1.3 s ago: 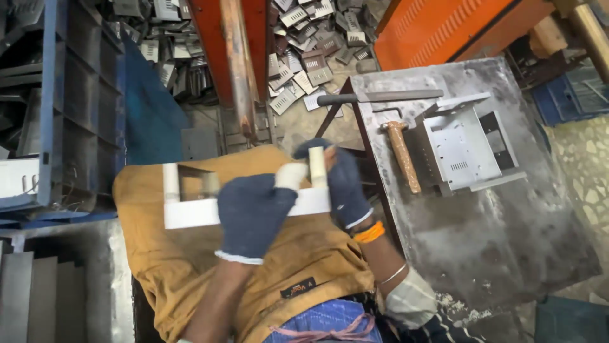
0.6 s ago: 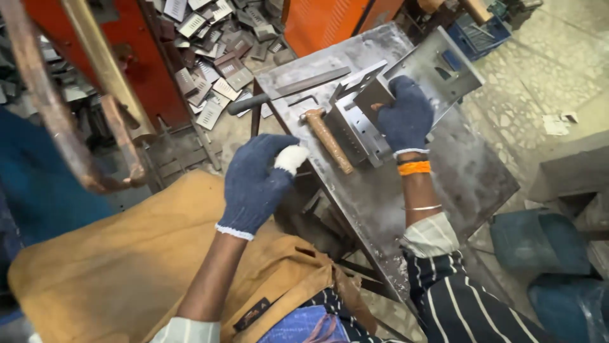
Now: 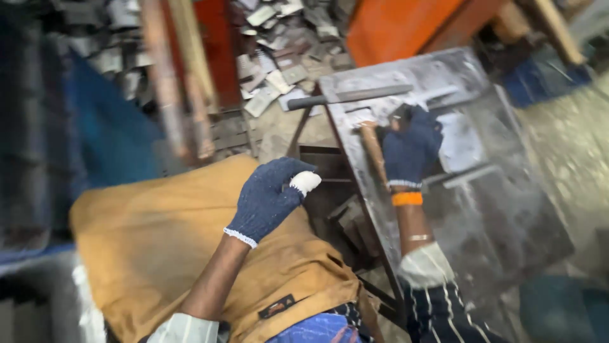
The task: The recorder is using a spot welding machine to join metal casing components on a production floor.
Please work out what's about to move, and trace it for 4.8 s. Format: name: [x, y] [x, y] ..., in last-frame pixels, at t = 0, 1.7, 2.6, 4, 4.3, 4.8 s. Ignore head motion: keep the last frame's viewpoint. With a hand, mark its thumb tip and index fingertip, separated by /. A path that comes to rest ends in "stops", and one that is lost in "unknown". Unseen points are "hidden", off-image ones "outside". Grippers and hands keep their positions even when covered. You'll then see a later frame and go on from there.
assembled metal casing: [449, 141] [428, 142] stops
perforated metal casing body: hidden hidden [209, 217] [330, 83] [232, 118] [241, 118]
louvered metal end panel: outside outside outside [166, 183] [160, 186] [174, 179]
right hand: [387, 124]/[398, 116] [95, 321]/[53, 285] [248, 246]/[242, 217] [348, 119]/[342, 87] [266, 143]/[252, 127] [252, 170]/[259, 146]

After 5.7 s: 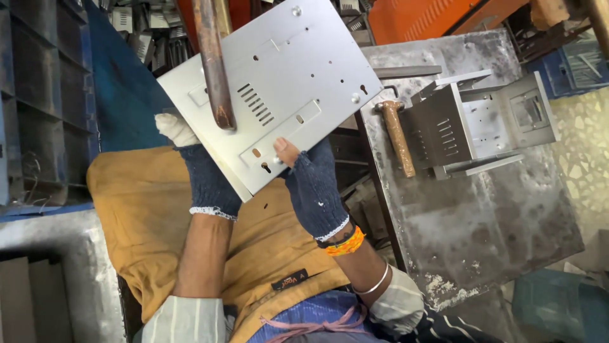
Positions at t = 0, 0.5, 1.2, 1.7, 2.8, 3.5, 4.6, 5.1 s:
perforated metal casing body: [271, 93] [274, 84] [263, 93] [264, 72] [272, 57] [283, 46] [270, 90] [273, 70]
louvered metal end panel: [205, 145] [205, 143] [196, 137] [189, 122] [186, 90] [189, 82] [246, 185] [252, 166]
left hand: [161, 124]/[211, 89] [165, 132]/[208, 104] [163, 113]/[195, 84] [248, 193]/[171, 98] [242, 170]/[166, 57] [245, 166]/[174, 55] [188, 158]/[195, 109] [213, 137]/[217, 121]
right hand: [279, 144]/[290, 116] [282, 141]/[290, 113] [278, 145]/[286, 123] [281, 125]/[285, 98] [274, 108]/[276, 89] [277, 106]/[285, 88] [314, 119]/[300, 98] [305, 89]/[299, 76]

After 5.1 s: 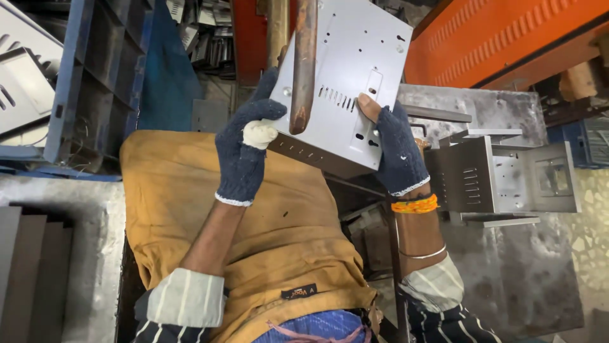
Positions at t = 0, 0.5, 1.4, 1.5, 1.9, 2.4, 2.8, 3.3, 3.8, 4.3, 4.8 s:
perforated metal casing body: [341, 78] [344, 76] [344, 67] [344, 64] [343, 56] [319, 40] [325, 41] [290, 49] [287, 39] [339, 53] [323, 81]
louvered metal end panel: [312, 156] [313, 159] [326, 156] [327, 155] [333, 145] hidden hidden hidden [282, 134] [289, 145] [295, 153]
left hand: [276, 126]/[281, 114] [266, 131]/[279, 111] [269, 126]/[279, 116] [269, 129]/[279, 117] [286, 137]/[286, 113] [303, 143]/[287, 110] [309, 142]/[271, 100] [260, 151]/[229, 107] [248, 136]/[228, 98] [291, 158]/[278, 114] [267, 150]/[255, 135]
right hand: [366, 100]/[357, 88] [371, 104]/[369, 85] [362, 99]/[365, 71] [362, 99]/[362, 72] [372, 78]/[362, 60] [357, 43]/[348, 29] [363, 50]/[353, 35] [330, 67]/[325, 48] [334, 65]/[328, 44] [379, 67]/[363, 56] [358, 112]/[344, 108]

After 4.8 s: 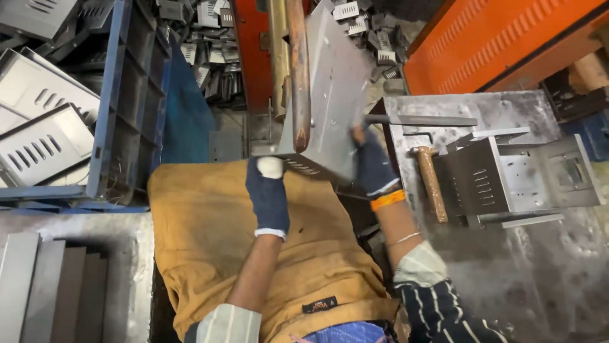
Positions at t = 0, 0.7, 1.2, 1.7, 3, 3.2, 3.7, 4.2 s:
perforated metal casing body: [325, 95] [347, 157] [350, 144] [359, 142] [351, 177] [343, 183] [356, 130] [360, 126]
louvered metal end panel: [304, 166] [332, 202] [339, 190] [348, 188] [316, 217] [294, 210] [280, 144] [286, 137]
wooden-handled hammer: [431, 183] [433, 169] [432, 184] [472, 163] [428, 170] stops
left hand: [277, 165]/[266, 152] [329, 184]/[332, 182] [330, 167]/[337, 170] [342, 165]/[347, 166] [306, 191]/[298, 199] [288, 180]/[285, 180] [294, 168]/[267, 106] [301, 163]/[279, 98]
right hand: [362, 122]/[349, 119] [421, 171]/[437, 163] [401, 197]/[421, 170] [438, 177]/[447, 158] [384, 153]/[387, 141] [334, 163]/[351, 183] [326, 112]/[351, 136] [329, 111]/[353, 132]

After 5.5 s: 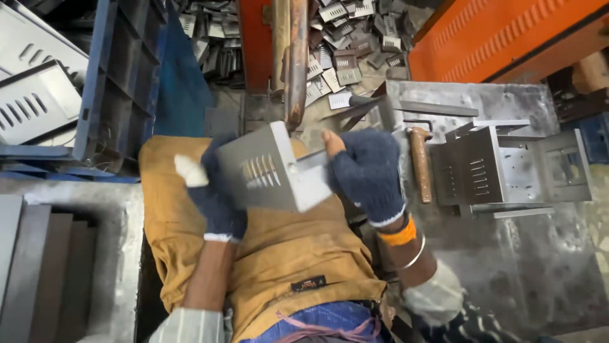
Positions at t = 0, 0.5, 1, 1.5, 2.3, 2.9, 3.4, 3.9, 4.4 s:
perforated metal casing body: [328, 157] [254, 156] [227, 73] [224, 71] [229, 60] [316, 195] [556, 159] [561, 160] [484, 176]
louvered metal end panel: [259, 171] [321, 172] [313, 117] [310, 115] [313, 101] [382, 191] [577, 220] [503, 163] [458, 182]
left hand: [211, 157]/[227, 139] [240, 153]/[234, 154] [262, 97]/[245, 88] [270, 96]/[252, 87] [276, 76]/[254, 74] [335, 194]/[313, 198] [451, 251]/[479, 211] [382, 208]/[381, 191] [129, 216]/[92, 208]
right hand: [326, 134]/[340, 161] [375, 139]/[368, 123] [294, 148]/[312, 85] [299, 147]/[313, 92] [317, 105]/[321, 72] [370, 144]/[347, 172] outside [498, 166]/[502, 181] [221, 233]/[230, 225]

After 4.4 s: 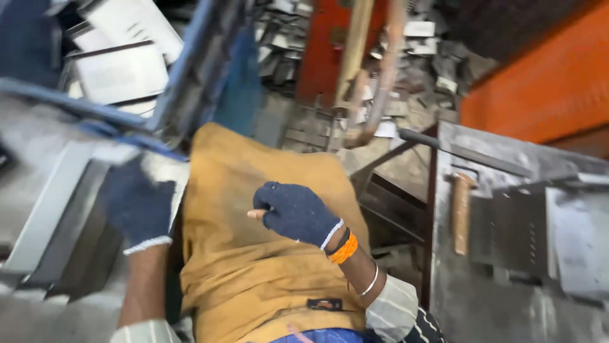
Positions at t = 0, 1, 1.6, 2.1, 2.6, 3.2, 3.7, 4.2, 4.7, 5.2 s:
perforated metal casing body: [46, 210] [91, 150] [257, 143] [256, 96] [511, 139] [374, 135] [379, 134] [380, 115] [388, 76] [394, 78]
louvered metal end panel: [119, 72] [119, 72] [131, 84] [78, 65] [269, 165] [306, 166] [300, 146] [310, 138] [313, 88] [317, 87]
left hand: [175, 182]/[147, 168] [145, 211]/[147, 175] [127, 53]/[114, 64] [113, 111]/[23, 67] [258, 160]/[298, 156] [284, 154]/[306, 164] [291, 134]/[314, 141] [338, 160]/[296, 114] [331, 118]/[301, 79] [336, 121]/[303, 84]
right hand: [253, 217]/[262, 212] [189, 195]/[183, 173] [284, 187]/[302, 173] [284, 164]/[308, 145] [509, 176]/[498, 146] [365, 182]/[371, 161] [366, 180]/[377, 154] [379, 166]/[373, 145] [381, 127]/[373, 120] [382, 128]/[378, 120]

